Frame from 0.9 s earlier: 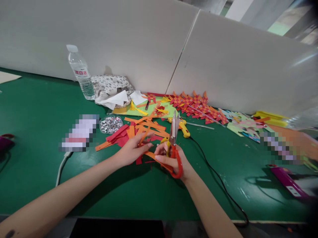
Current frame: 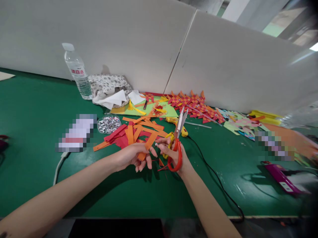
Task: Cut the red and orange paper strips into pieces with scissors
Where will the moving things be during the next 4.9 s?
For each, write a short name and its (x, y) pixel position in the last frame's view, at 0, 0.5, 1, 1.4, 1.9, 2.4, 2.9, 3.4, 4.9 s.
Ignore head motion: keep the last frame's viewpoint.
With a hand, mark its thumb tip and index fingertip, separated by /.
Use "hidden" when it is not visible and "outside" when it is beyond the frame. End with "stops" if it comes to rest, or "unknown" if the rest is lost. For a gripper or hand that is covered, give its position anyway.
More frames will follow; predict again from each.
red and yellow handled scissors: (177, 139) (179, 138) (180, 138) (180, 137) (178, 139) (179, 139) (179, 138) (183, 137) (183, 137)
orange paper strip: (148, 145) (154, 151) (154, 156) (151, 161) (151, 160) (151, 160) (152, 160) (157, 153) (153, 156)
left hand: (149, 151)/(156, 155) (157, 154)/(160, 158) (158, 155)/(158, 157) (156, 154)/(151, 159) (157, 152)/(151, 157) (157, 152)/(151, 159) (157, 152)/(152, 159) (159, 163)/(154, 164) (158, 156)/(153, 157)
right hand: (160, 147)/(168, 145) (160, 149)/(171, 145) (160, 148)/(171, 144) (162, 144)/(172, 143) (159, 148)/(170, 145) (158, 149)/(169, 145) (158, 150)/(170, 146) (165, 143)/(176, 142) (164, 144)/(175, 143)

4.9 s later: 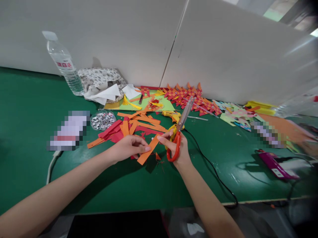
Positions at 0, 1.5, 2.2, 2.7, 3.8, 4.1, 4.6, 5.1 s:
red and yellow handled scissors: (178, 129) (171, 127) (163, 137) (161, 137) (161, 138) (166, 135) (175, 131) (178, 131)
orange paper strip: (149, 149) (134, 142) (128, 150) (128, 150) hidden hidden hidden hidden
orange paper strip: hidden hidden (140, 132) (142, 132) (148, 141) (150, 141) (149, 143) (149, 146)
left hand: (153, 150)/(149, 151) (149, 142)/(150, 140) (136, 121)/(139, 128) (146, 132)/(144, 130) (143, 142)/(152, 134) (148, 149)/(156, 136) (153, 148)/(155, 148) (152, 141)/(152, 149)
right hand: (159, 137)/(171, 136) (163, 131)/(170, 131) (147, 147)/(158, 142) (147, 149)/(157, 142) (148, 151)/(157, 144) (150, 148)/(160, 141) (155, 138)/(167, 137) (156, 139)/(168, 137)

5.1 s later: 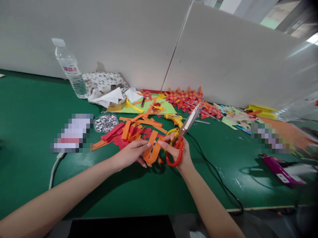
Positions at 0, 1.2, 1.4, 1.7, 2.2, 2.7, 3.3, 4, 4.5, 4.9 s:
red and yellow handled scissors: (181, 135) (175, 137) (177, 137) (178, 137) (177, 138) (178, 137) (182, 135) (186, 133) (190, 132) (174, 135)
orange paper strip: (152, 149) (151, 156) (152, 156) (152, 158) (153, 158) (153, 158) (156, 153) (159, 150) (154, 157) (156, 146)
left hand: (155, 144)/(155, 152) (156, 151)/(152, 155) (156, 150)/(153, 155) (156, 151)/(153, 156) (157, 152)/(153, 157) (157, 152)/(153, 157) (159, 159)/(154, 158) (159, 159)/(156, 150) (158, 151)/(152, 154) (147, 149)/(151, 148)
right hand: (160, 143)/(171, 140) (154, 146)/(167, 143) (156, 144)/(168, 143) (156, 144)/(169, 142) (156, 144)/(168, 142) (158, 144)/(169, 142) (161, 139)/(172, 139) (165, 137)/(176, 137) (171, 133)/(178, 137) (160, 139)/(165, 142)

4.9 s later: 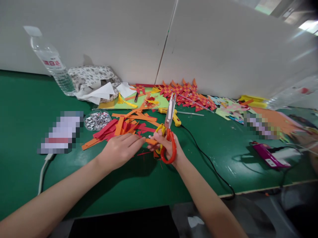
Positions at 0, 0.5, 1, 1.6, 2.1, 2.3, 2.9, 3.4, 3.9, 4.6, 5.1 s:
red and yellow handled scissors: (167, 128) (173, 127) (167, 132) (155, 137) (153, 136) (152, 136) (153, 135) (153, 135) (153, 135) (152, 135) (161, 130)
orange paper strip: (150, 141) (144, 129) (143, 139) (140, 135) (139, 135) (140, 136) (139, 136) (139, 136) stops
left hand: (141, 145)/(145, 143) (136, 136)/(139, 131) (144, 135)/(139, 135) (140, 129)/(134, 129) (140, 130)/(139, 128) (141, 131)/(141, 128) (139, 129)/(139, 127) (140, 129)/(139, 128) (140, 130)/(139, 129) (140, 130)/(139, 130) (139, 129)/(135, 129)
right hand: (153, 134)/(159, 136) (153, 139)/(165, 135) (150, 141)/(160, 138) (145, 143)/(157, 142) (143, 145)/(154, 141) (143, 145)/(154, 140) (143, 144)/(155, 139) (144, 143)/(155, 138) (145, 142)/(155, 140) (144, 143)/(155, 142) (151, 135)/(160, 139)

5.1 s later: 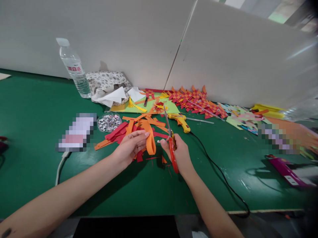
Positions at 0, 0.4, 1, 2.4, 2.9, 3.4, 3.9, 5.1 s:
red and yellow handled scissors: (170, 136) (170, 138) (169, 141) (193, 132) (193, 132) (193, 132) (194, 132) (180, 134)
orange paper strip: (150, 139) (150, 137) (147, 138) (158, 134) (159, 135) (157, 135) (156, 134) (136, 133)
left hand: (149, 134)/(145, 134) (151, 135)/(147, 133) (147, 130)/(145, 129) (150, 136)/(147, 132) (148, 133)/(145, 132) (147, 133)/(144, 127) (150, 135)/(145, 134) (137, 122)/(134, 116)
right hand: (161, 141)/(169, 145) (152, 154)/(164, 145) (150, 152)/(162, 146) (171, 135)/(180, 134) (171, 135)/(180, 135) (171, 135)/(180, 135) (172, 135)/(181, 134) (162, 140)/(172, 139)

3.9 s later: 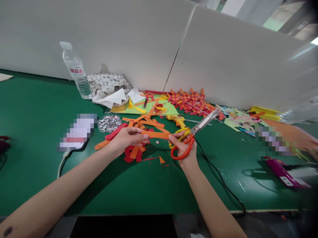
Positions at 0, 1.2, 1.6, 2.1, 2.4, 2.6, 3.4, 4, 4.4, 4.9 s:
red and yellow handled scissors: (191, 133) (179, 135) (177, 131) (166, 129) (179, 130) (174, 135) (177, 134) (173, 136) stops
orange paper strip: (156, 135) (136, 134) (136, 134) (136, 134) (136, 134) hidden hidden hidden hidden hidden
red paper strip: hidden hidden hidden hidden (159, 142) (157, 146) (150, 154) (152, 156) (152, 151) (152, 155)
left hand: (149, 136)/(145, 134) (137, 123)/(134, 117) (136, 127)/(137, 120) (156, 160)/(163, 159) (155, 139)/(158, 135) (155, 138)/(156, 132) (151, 144)/(154, 149) (148, 155)/(148, 158) (144, 150)/(143, 153) (157, 154)/(153, 158)
right hand: (170, 136)/(179, 135) (161, 141)/(170, 140) (171, 137)/(175, 135) (163, 136)/(168, 134) (162, 142)/(172, 138) (157, 150)/(168, 143) (160, 148)/(171, 142) (159, 146)/(166, 144) (166, 144)/(167, 143) (157, 150)/(167, 144)

